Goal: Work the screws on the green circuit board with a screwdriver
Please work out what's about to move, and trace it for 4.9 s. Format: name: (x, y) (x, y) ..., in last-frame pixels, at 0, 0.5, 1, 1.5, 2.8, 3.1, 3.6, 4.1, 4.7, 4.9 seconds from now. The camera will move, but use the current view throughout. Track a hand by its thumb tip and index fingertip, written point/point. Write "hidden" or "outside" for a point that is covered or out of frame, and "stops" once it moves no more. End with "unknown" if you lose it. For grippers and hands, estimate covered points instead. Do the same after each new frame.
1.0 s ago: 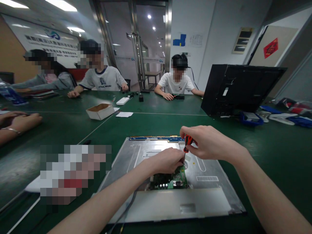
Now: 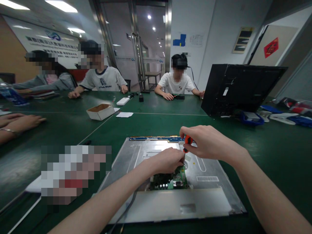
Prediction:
orange and black screwdriver: (187, 147) (187, 148) (187, 147) (187, 147) (196, 140) (197, 139) (197, 139) (199, 143) (202, 164) (200, 167)
left hand: (180, 164)/(179, 166) (180, 164)/(179, 166) (180, 165)/(180, 166) (180, 164)/(180, 166) (159, 154)/(161, 158) (174, 172)/(177, 174) (182, 181)/(187, 184) (186, 184)/(186, 187) (186, 189)/(187, 189) (186, 186)/(187, 189)
right hand: (187, 145)/(183, 141) (188, 147)/(184, 143) (187, 146)/(184, 142) (186, 145)/(185, 141) (197, 138)/(197, 133) (197, 138)/(197, 133) (197, 137)/(196, 133) (198, 143)/(196, 136) (205, 164)/(195, 157) (203, 166)/(192, 159)

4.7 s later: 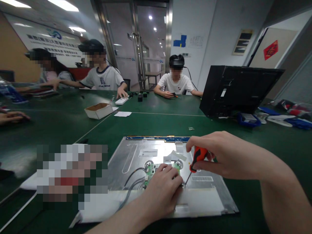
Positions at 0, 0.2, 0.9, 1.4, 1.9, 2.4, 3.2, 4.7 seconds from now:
orange and black screwdriver: (195, 164) (193, 167) (188, 170) (187, 171) (186, 171) (186, 170) (188, 167) (190, 165)
right hand: (197, 164)/(188, 157) (196, 166)/(185, 159) (191, 171)/(187, 167) (189, 171)/(188, 170) (185, 173)/(187, 175) (187, 168)/(186, 169) (183, 168)/(185, 165) (189, 168)/(183, 160)

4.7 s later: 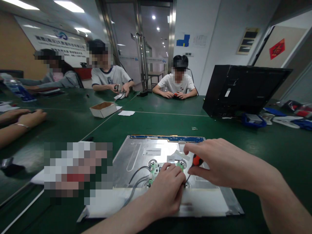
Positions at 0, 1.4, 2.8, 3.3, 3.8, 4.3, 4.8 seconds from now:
orange and black screwdriver: (195, 164) (191, 170) (192, 169) (191, 171) (191, 169) (192, 168) (193, 166)
right hand: (193, 167)/(188, 159) (196, 172)/(192, 170) (195, 169)/(191, 166) (193, 171)/(187, 166) (191, 171)/(187, 164) (190, 171)/(188, 166) (190, 169)/(190, 167)

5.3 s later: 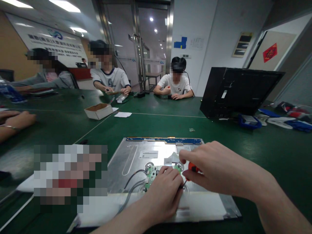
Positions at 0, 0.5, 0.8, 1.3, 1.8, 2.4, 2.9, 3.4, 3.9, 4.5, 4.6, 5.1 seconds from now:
right hand: (188, 170)/(187, 169) (190, 172)/(185, 169) (188, 171)/(185, 169) (188, 173)/(187, 170) (188, 173)/(189, 170) (189, 175)/(187, 169) (190, 174)/(187, 170) (190, 177)/(186, 171) (192, 174)/(185, 170) stops

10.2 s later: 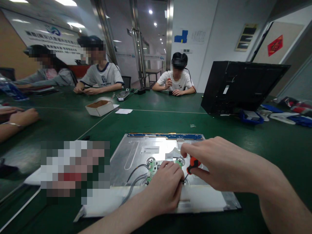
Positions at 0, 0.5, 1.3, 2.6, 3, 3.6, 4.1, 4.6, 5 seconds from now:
right hand: (195, 169)/(189, 163) (194, 165)/(189, 163) (190, 166)/(190, 162) (193, 168)/(189, 164) (191, 167)/(186, 160) (190, 167)/(184, 158) (191, 166)/(185, 158) (192, 165)/(186, 158) (188, 165)/(186, 157)

